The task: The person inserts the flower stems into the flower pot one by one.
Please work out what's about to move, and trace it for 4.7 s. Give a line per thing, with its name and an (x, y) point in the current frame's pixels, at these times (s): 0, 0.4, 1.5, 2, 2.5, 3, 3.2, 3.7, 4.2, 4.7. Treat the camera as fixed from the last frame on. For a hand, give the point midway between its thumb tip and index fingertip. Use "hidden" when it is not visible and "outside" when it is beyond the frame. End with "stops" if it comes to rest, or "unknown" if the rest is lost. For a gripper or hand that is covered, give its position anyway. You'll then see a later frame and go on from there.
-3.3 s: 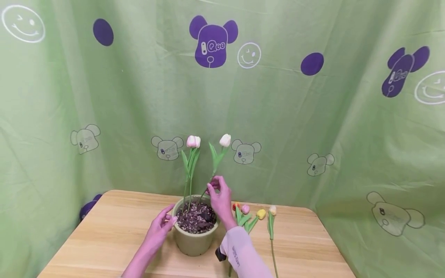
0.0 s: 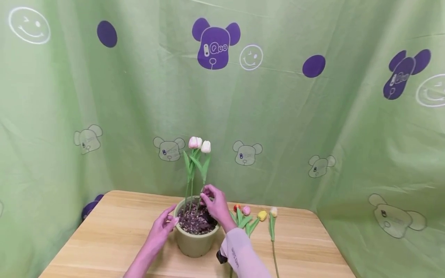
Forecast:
right hand: (212, 193) (212, 194) (214, 191) (221, 190) (262, 200) (290, 231) (290, 240) (284, 248) (283, 252) (283, 246)

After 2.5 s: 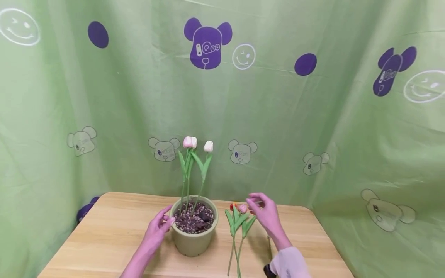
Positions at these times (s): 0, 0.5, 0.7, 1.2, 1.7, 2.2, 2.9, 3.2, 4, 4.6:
cream and orange tulip: (269, 238) (269, 238) (269, 238) (269, 239) (268, 239) (268, 235) (265, 205) (261, 197) (249, 177) (229, 169)
right hand: (257, 198) (286, 228) (286, 237) (280, 245) (279, 249) (279, 243) (269, 217) (264, 210) (250, 193) (232, 183)

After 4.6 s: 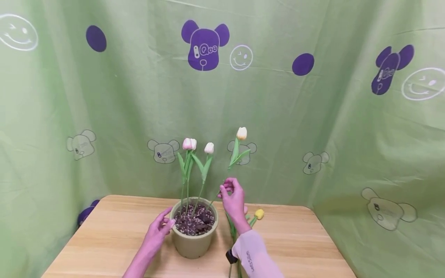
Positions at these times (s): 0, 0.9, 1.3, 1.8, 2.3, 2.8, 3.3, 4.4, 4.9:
cream and orange tulip: (229, 170) (216, 174) (214, 176) (210, 181) stops
right hand: (232, 184) (223, 188) (221, 189) (217, 194) (215, 198) (214, 198) (214, 199) (224, 194) (257, 202)

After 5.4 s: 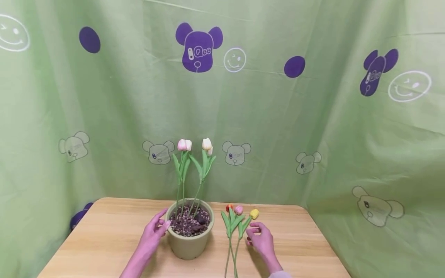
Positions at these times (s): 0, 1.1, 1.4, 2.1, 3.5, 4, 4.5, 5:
yellow tulip: (239, 239) (238, 239) (240, 237) (245, 232) (247, 204) (239, 184) (230, 180) (224, 179)
right hand: (259, 226) (249, 240) (250, 240) (256, 232) (256, 206) (249, 187) (240, 183) (234, 184)

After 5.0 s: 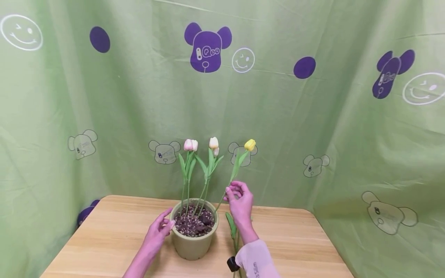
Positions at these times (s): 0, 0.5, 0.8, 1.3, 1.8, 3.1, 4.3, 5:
yellow tulip: (231, 181) (229, 181) (227, 180) (224, 183) (221, 189) (215, 193) (210, 193) (215, 191)
right hand: (239, 185) (237, 186) (236, 185) (233, 189) (229, 193) (222, 198) (218, 199) (223, 199)

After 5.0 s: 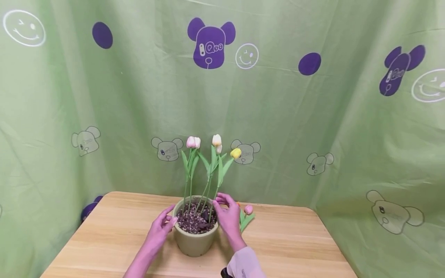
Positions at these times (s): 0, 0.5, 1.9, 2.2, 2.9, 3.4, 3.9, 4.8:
pink tulip: (242, 230) (242, 230) (242, 230) (242, 230) (246, 239) (252, 232) (255, 224) (260, 212)
right hand: (226, 197) (227, 196) (257, 212) (255, 230) (251, 235) (255, 228) (256, 219) (256, 208)

